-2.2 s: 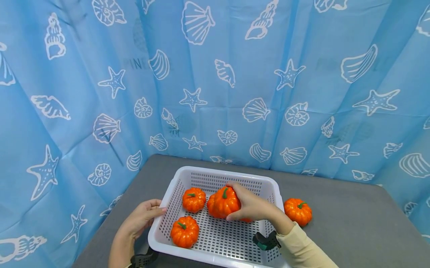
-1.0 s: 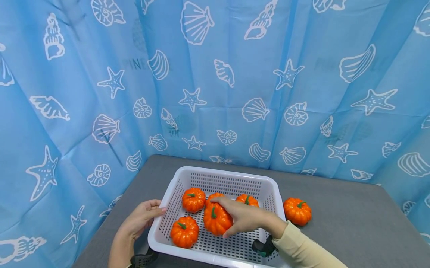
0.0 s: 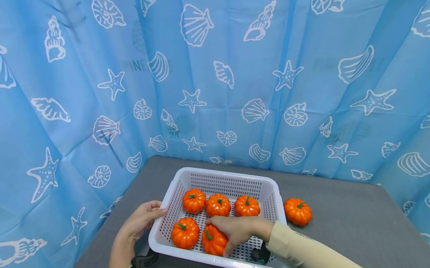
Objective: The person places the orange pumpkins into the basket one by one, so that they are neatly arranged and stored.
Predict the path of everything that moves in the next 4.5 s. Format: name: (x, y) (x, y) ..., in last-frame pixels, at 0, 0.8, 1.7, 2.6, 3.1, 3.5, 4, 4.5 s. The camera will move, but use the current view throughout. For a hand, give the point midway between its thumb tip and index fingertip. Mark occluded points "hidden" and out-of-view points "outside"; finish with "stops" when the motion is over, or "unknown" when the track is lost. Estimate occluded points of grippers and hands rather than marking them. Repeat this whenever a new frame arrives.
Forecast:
right hand: (217, 239) (216, 237) (218, 235) (234, 214) (267, 190) (295, 192) (309, 204) (308, 209)

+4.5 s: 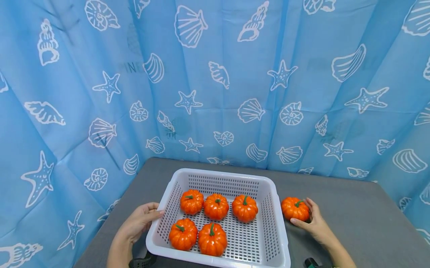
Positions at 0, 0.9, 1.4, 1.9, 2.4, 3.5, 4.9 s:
orange pumpkin with green stem: (295, 210) (295, 210) (295, 209) (295, 210) hidden (296, 210) (282, 191)

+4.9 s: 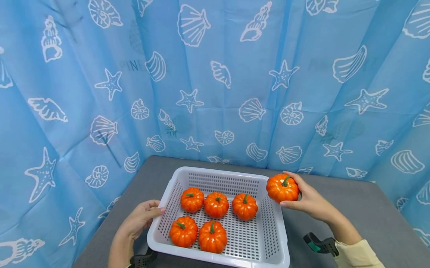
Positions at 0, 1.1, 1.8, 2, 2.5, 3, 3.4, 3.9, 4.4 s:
orange pumpkin with green stem: (282, 189) (255, 205) (247, 224) (246, 230) (244, 235) (244, 240) (243, 242) (245, 241) hidden
right hand: (285, 187) (257, 203) (249, 224) (248, 228) (247, 234) (246, 237) stops

